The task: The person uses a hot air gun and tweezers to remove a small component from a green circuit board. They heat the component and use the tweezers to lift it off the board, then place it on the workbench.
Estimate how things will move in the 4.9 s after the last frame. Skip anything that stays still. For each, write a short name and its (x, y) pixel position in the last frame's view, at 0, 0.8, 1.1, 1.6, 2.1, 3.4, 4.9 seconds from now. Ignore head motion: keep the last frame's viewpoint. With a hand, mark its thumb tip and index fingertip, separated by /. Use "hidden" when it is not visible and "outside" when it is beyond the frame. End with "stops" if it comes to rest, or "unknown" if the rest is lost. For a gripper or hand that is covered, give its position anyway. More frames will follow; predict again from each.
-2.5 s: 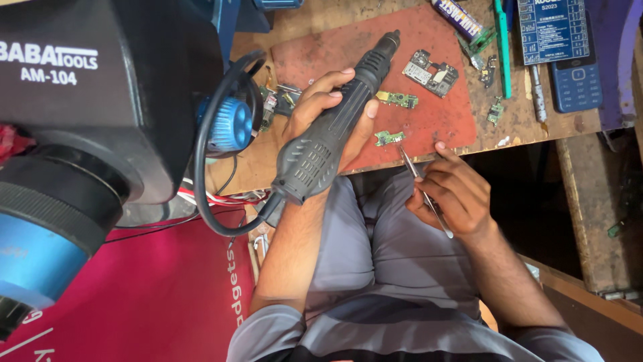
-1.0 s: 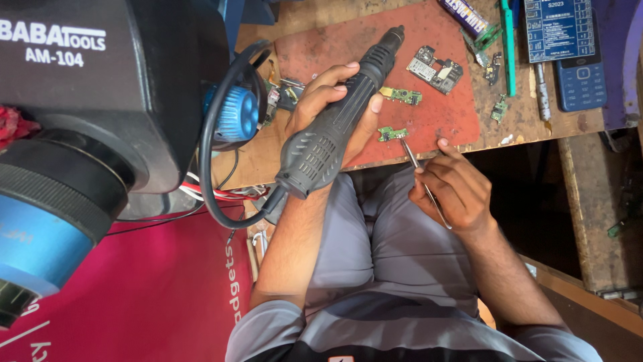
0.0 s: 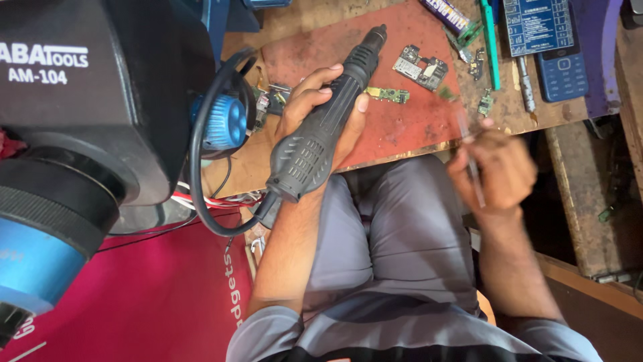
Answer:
black hot air gun: (325, 117) (325, 115) (324, 114) (324, 115) (324, 133) (385, 35) (411, 58)
metal tweezers: (470, 156) (436, 146) (427, 142) (435, 152) (462, 155) (460, 139) (457, 145)
small green circuit board: (446, 95) (472, 85) stops
long green circuit board with yellow end: (388, 95) (388, 95) (385, 97) (388, 114) (392, 122) stops
left hand: (367, 102)/(325, 89) (365, 100)/(324, 88) (365, 101)/(323, 89) (365, 102)/(323, 88) (370, 114)/(320, 105) (432, 78)/(412, 62) (434, 83)/(411, 51)
right hand: (462, 140)/(469, 142) (427, 142)/(432, 134) (417, 139)/(423, 131) (428, 143)/(432, 140) (448, 146)/(455, 139) (443, 132)/(451, 123) (435, 135)/(445, 130)

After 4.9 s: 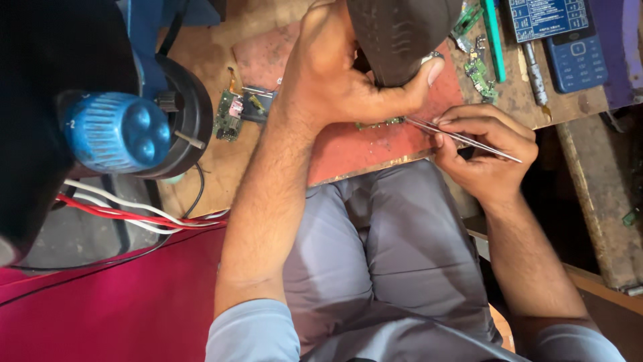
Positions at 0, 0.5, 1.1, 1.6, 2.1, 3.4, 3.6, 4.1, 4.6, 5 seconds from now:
black hot air gun: (400, 32) (404, 35) (408, 37) (411, 39) (415, 39) (421, 40) stops
left hand: (431, 64)/(399, 21) (434, 71)/(400, 23) (432, 74)/(400, 25) (430, 74)/(399, 31) (432, 77)/(404, 19) (433, 81)/(404, 22) stops

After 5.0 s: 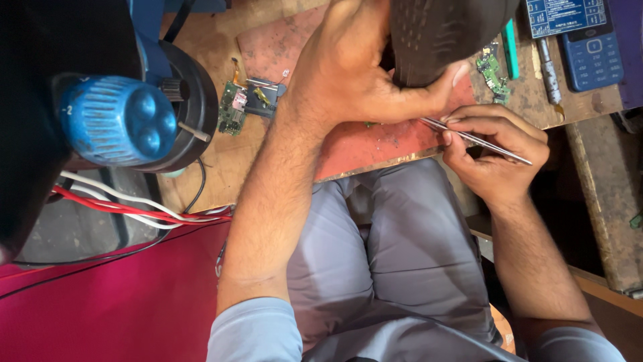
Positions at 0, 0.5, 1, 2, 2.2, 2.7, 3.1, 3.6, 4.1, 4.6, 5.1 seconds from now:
black hot air gun: (442, 31) (444, 30) (442, 30) (394, 20) (387, 21) (376, 25) (375, 28) (386, 29) (402, 34) (408, 36) (412, 36)
metal tweezers: (474, 140) (474, 139) (475, 139) (521, 121) (516, 125) (516, 120) (516, 122) (516, 122) (481, 133) stops
left hand: (452, 77)/(426, 2) (451, 73)/(426, 3) (453, 71)/(425, 10) (454, 27)/(406, 6) (451, 28)/outside (448, 31)/(410, 10) (448, 32)/(413, 15) (450, 36)/(410, 11) (448, 46)/(407, 27) (447, 51)/(404, 22) (448, 53)/(403, 9)
right hand: (446, 127)/(456, 123) (446, 128)/(456, 124) (447, 127)/(458, 124) (499, 112)/(508, 111) (486, 114)/(499, 112) (486, 114)/(501, 106) (486, 114)/(501, 107) (486, 115)/(500, 111) (455, 125)/(465, 117) stops

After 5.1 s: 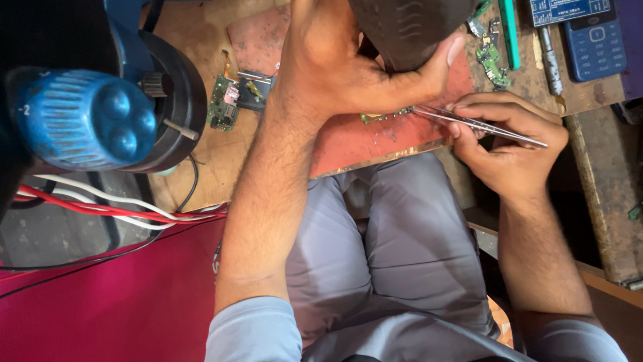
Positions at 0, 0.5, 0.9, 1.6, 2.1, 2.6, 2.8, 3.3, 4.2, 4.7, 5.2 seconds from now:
black hot air gun: (410, 26) (415, 28) (425, 31) (425, 32) (436, 32) (440, 34) (439, 34) (442, 34) (430, 34) stops
left hand: (448, 44)/outside (445, 52)/(405, 2) (445, 58)/(412, 3) (443, 60)/(411, 3) (448, 69)/(416, 12) (443, 73)/(418, 8) (449, 73)/(416, 11) (443, 71)/(418, 9) (443, 61)/(404, 12) stops

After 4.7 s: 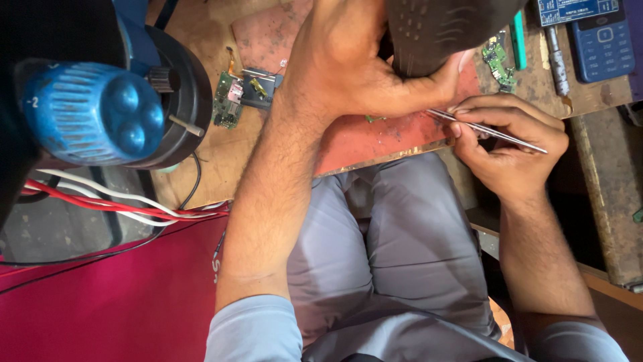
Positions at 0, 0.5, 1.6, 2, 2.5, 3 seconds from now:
left hand: (456, 56)/(421, 4) (455, 55)/(419, 3) (455, 55)/outside (455, 54)/(418, 1) (455, 68)/(427, 8) (452, 68)/(431, 1)

